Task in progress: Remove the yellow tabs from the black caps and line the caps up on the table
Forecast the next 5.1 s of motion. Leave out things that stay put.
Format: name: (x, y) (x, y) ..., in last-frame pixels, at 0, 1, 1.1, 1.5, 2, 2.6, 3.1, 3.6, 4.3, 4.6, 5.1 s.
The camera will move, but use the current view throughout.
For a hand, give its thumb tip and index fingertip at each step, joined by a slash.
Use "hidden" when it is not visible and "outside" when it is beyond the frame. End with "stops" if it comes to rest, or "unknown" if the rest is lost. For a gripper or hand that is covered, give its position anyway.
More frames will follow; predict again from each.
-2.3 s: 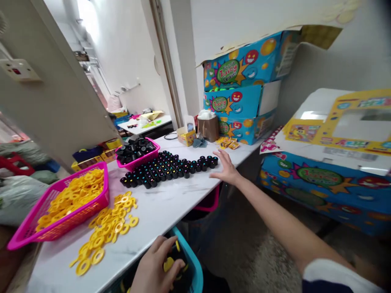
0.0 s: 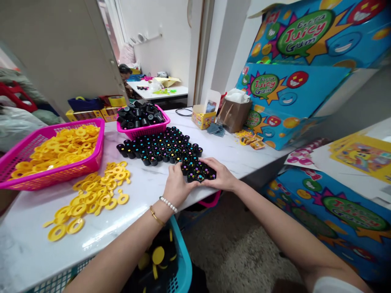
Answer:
bunch of black caps: (198, 170) (193, 172) (195, 173) (196, 173) (194, 176) (192, 176) (192, 182) (186, 184) (149, 176) stops
left hand: (197, 181)/(184, 163) (195, 186)/(185, 163) (196, 186)/(185, 163) (195, 188)/(185, 162) (195, 190)/(186, 165) (194, 191)/(184, 166) (193, 196)/(183, 167) (184, 199)/(180, 165) (143, 190)/(149, 162) (133, 197)/(134, 172) (90, 224)/(104, 215)
right hand: (202, 184)/(198, 159) (194, 186)/(191, 159) (196, 186)/(195, 157) (198, 189)/(198, 156) (197, 191)/(192, 161) (195, 192)/(188, 163) (193, 197)/(188, 168) (185, 200)/(182, 169) (144, 195)/(153, 159) (156, 199)/(162, 169) (113, 218)/(111, 204)

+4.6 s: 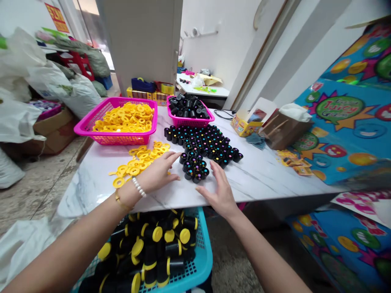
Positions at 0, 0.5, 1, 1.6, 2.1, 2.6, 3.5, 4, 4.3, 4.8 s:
yellow ring lid with tab: hidden (163, 181) (190, 204) (217, 218) (176, 191) (176, 190) (176, 193) (175, 191) (171, 204) hidden
black cap: hidden hidden hidden (182, 180) (174, 193) (173, 194) (175, 198) (173, 196) (168, 209) hidden
left hand: (178, 177)/(184, 155) (147, 186)/(157, 183) (173, 186)/(172, 179) (184, 186)/(181, 178) (177, 199)/(178, 189) (175, 198)/(175, 195) (179, 192)/(179, 201) (180, 207)/(183, 201) (173, 215)/(176, 211) (169, 180)/(167, 177)
right hand: (199, 186)/(211, 162) (165, 188)/(163, 177) (186, 208)/(182, 190) (214, 210)/(208, 213) (175, 186)/(174, 181) (175, 184)/(176, 187) (177, 185)/(172, 183) (173, 188)/(173, 186) (166, 208)/(168, 206) (180, 212)/(178, 218)

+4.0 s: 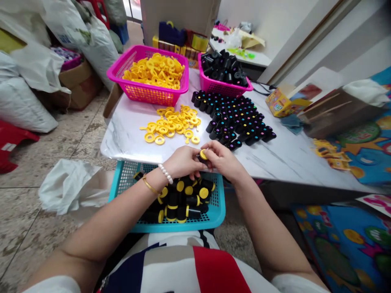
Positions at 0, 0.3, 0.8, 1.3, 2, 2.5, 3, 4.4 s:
yellow ring lid with tab: (203, 155) (200, 164) hidden hidden hidden hidden hidden hidden
black cap: (201, 159) (196, 168) hidden hidden hidden hidden hidden hidden
yellow ring lid with tab: hidden hidden (196, 140) (215, 155) (229, 168) (218, 159) (204, 152) (205, 154)
black cap: hidden hidden hidden hidden (224, 147) (203, 152) (199, 154) (203, 157)
left hand: (208, 169)/(209, 165) (200, 174)/(202, 172) (196, 144)/(194, 141) (211, 160)/(212, 161) (226, 155)/(223, 147) (204, 157)/(203, 147) (206, 157)/(203, 153) (205, 147)/(203, 156)
right hand: (203, 151)/(201, 150) (197, 166)/(198, 166) (210, 171)/(207, 176) (220, 157)/(216, 153) (232, 168)/(228, 150) (218, 160)/(221, 159) (203, 144)/(208, 148) (206, 145)/(209, 150)

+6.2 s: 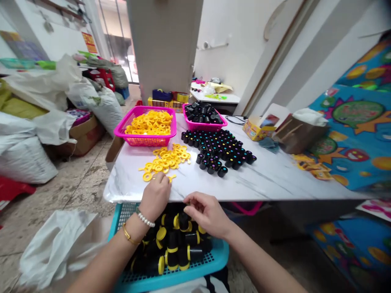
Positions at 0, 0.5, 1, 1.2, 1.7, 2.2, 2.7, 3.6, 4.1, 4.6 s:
yellow ring lid with tab: (170, 179) (213, 185) (233, 182) (224, 190) (204, 182) (204, 182) (204, 183) (204, 185) (208, 187) hidden
black cap: hidden hidden hidden (214, 182) (200, 186) (200, 184) (203, 187) (202, 189) (203, 189) hidden
left hand: (168, 182)/(169, 184) (214, 182)/(211, 187) (222, 182)/(218, 174) (218, 185)/(216, 179) (204, 189)/(204, 185) (205, 189)/(201, 188) (205, 177)/(205, 186) (207, 190)/(206, 191) (197, 191)/(195, 177) (176, 181)/(177, 184)
right hand: (186, 208)/(184, 204) (214, 182)/(214, 174) (230, 180)/(224, 173) (222, 187)/(219, 182) (202, 176)/(202, 177) (202, 175)/(207, 179) (202, 176)/(207, 180) (202, 183)/(206, 182) (206, 184)/(204, 182) (202, 189)/(199, 189)

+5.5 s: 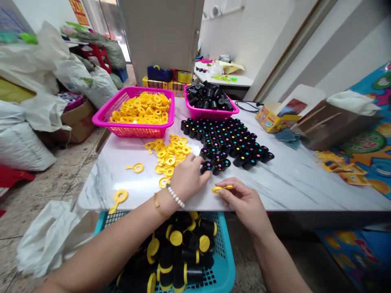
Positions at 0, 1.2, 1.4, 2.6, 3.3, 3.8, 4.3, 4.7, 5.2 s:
yellow ring lid with tab: (220, 188) (200, 189) (199, 188) (203, 189) (205, 193) (203, 189) (203, 191) (201, 192) (198, 230)
black cap: (206, 166) (195, 192) (194, 191) (198, 192) (202, 198) (199, 193) (199, 194) (195, 194) (196, 239)
left hand: (208, 172)/(202, 168) (199, 196)/(197, 192) (200, 195)/(199, 196) (201, 197)/(201, 194) (206, 185)/(201, 194) (209, 200)/(204, 185) (208, 197)/(206, 193) (204, 197)/(199, 195) (132, 228)/(128, 202)
right hand: (219, 189)/(216, 187) (198, 182)/(202, 186) (197, 183)/(203, 186) (200, 186)/(208, 188) (205, 188)/(209, 189) (206, 189)/(204, 183) (199, 191)/(204, 188) (195, 190)/(202, 190) (195, 229)/(196, 220)

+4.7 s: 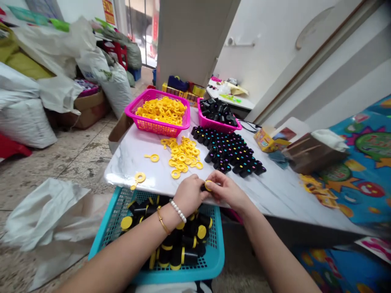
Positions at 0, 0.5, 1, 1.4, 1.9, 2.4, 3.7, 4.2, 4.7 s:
yellow ring lid with tab: (208, 186) (205, 213) hidden hidden hidden hidden hidden hidden hidden
black cap: (203, 187) (203, 220) hidden hidden hidden hidden hidden hidden hidden
yellow ring lid with tab: (140, 177) (140, 177) (144, 184) (218, 201) hidden hidden (215, 183) (216, 180) (213, 181)
black cap: hidden hidden hidden hidden hidden (213, 177) (213, 187) (213, 183) (210, 184)
left hand: (209, 192)/(205, 190) (153, 202)/(154, 181) (138, 196)/(143, 188) (226, 192)/(217, 195) (232, 177)/(217, 168) (217, 183)/(214, 176) (218, 178)/(213, 186) (216, 178)/(215, 186) (219, 189)/(213, 175)
right hand: (207, 182)/(210, 184) (203, 212)/(203, 206) (204, 203)/(202, 204) (222, 205)/(219, 199) unknown

